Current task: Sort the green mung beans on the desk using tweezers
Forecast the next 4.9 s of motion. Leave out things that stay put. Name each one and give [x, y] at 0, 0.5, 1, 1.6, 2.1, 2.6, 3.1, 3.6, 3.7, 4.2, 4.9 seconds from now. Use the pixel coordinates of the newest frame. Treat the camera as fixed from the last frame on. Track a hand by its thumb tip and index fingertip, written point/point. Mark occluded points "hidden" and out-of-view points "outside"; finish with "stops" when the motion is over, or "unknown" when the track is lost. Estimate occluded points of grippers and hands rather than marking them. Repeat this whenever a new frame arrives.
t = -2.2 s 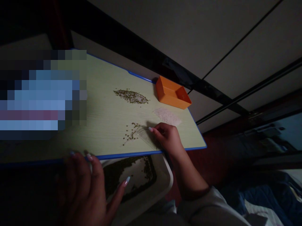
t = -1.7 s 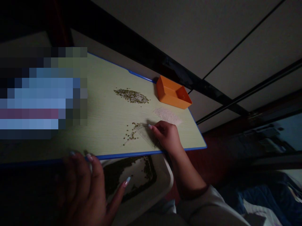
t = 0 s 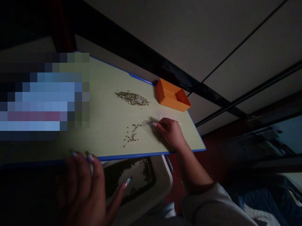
clear plastic scraper: [151, 129] [150, 126] [168, 122] [140, 118] [136, 129] [148, 133] [157, 136] [158, 140] [159, 139] [161, 141] [162, 141]
small cluster of green mung beans: [132, 134] [132, 134] [132, 134] [132, 134] [133, 139] [137, 144] stops
right hand: [154, 124]/[158, 129] [152, 121]/[156, 126] [168, 116]/[169, 121] [144, 113]/[147, 117] [136, 125]/[142, 127] [152, 131]/[155, 133] [161, 133]/[163, 135] [163, 138]/[165, 139] [164, 136]/[166, 138] [166, 139]/[167, 141] [166, 140]/[168, 142]

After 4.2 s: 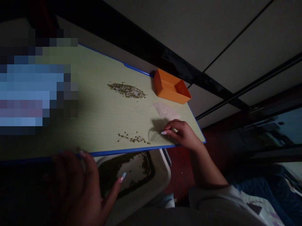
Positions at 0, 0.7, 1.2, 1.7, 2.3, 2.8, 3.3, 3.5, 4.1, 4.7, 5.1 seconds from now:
clear plastic scraper: [159, 135] [159, 135] [157, 135] [160, 138] [161, 133] [160, 128] [155, 136] stops
right hand: [163, 132]/[164, 135] [164, 134]/[166, 135] [161, 134]/[163, 136] [164, 136]/[167, 138] [165, 130]/[167, 133] [164, 124]/[166, 127] [160, 133]/[162, 136] stops

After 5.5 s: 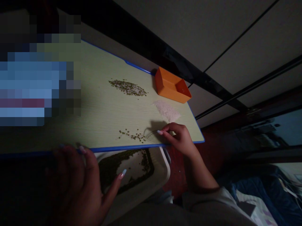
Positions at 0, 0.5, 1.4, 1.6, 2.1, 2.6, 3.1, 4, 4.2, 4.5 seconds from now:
clear plastic scraper: [154, 134] [151, 135] [148, 135] [145, 135] [153, 136] [158, 133] [153, 134] stops
right hand: [159, 133]/[161, 136] [156, 134]/[158, 137] [154, 133]/[156, 136] [149, 133]/[152, 137] [157, 133]/[159, 136] [163, 131]/[165, 134] [158, 132]/[160, 134] stops

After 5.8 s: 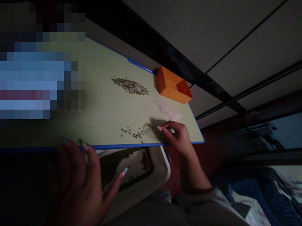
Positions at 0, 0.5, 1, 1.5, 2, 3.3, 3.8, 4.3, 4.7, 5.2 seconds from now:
clear plastic scraper: [154, 131] [153, 133] [150, 131] [149, 132] [149, 134] [145, 134] [142, 137] [149, 132] [158, 126] [158, 129]
right hand: [158, 129]/[160, 132] [158, 132]/[160, 135] [155, 129]/[158, 133] [153, 130]/[156, 134] [154, 131]/[156, 135] [150, 131]/[153, 135] [148, 135]/[150, 137] [154, 129]/[155, 132] [165, 124]/[166, 130] [162, 125]/[165, 131]

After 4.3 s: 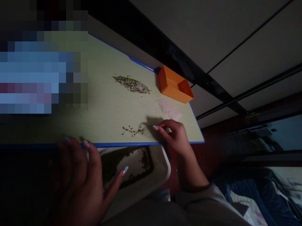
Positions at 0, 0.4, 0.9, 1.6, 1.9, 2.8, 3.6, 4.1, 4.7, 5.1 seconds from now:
clear plastic scraper: [151, 131] [159, 125] [159, 128] [167, 122] [174, 122] [176, 120] [168, 120] [156, 125] [158, 126] [161, 126]
right hand: [155, 128]/[156, 131] [166, 123]/[167, 129] [163, 124]/[166, 130] [171, 119]/[172, 125] [176, 117]/[177, 123] [179, 115]/[178, 120] [174, 115]/[175, 121] [163, 122]/[164, 128] [162, 122]/[165, 129] [166, 121]/[167, 128]

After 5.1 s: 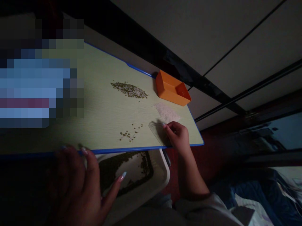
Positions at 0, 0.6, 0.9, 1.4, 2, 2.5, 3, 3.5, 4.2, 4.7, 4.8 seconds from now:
clear plastic scraper: [159, 130] [163, 129] [165, 125] [156, 120] [135, 119] [141, 133] [155, 135] [157, 138] [155, 136] stops
small cluster of green mung beans: [129, 133] [129, 133] [129, 133] [129, 133] [129, 133] [132, 140] stops
right hand: [163, 125]/[165, 132] [167, 123]/[170, 131] [168, 120]/[171, 127] [160, 116]/[163, 121] [138, 115]/[144, 118] [142, 130]/[148, 131] [161, 132]/[164, 134] [162, 135]/[164, 138] [160, 134]/[162, 137] stops

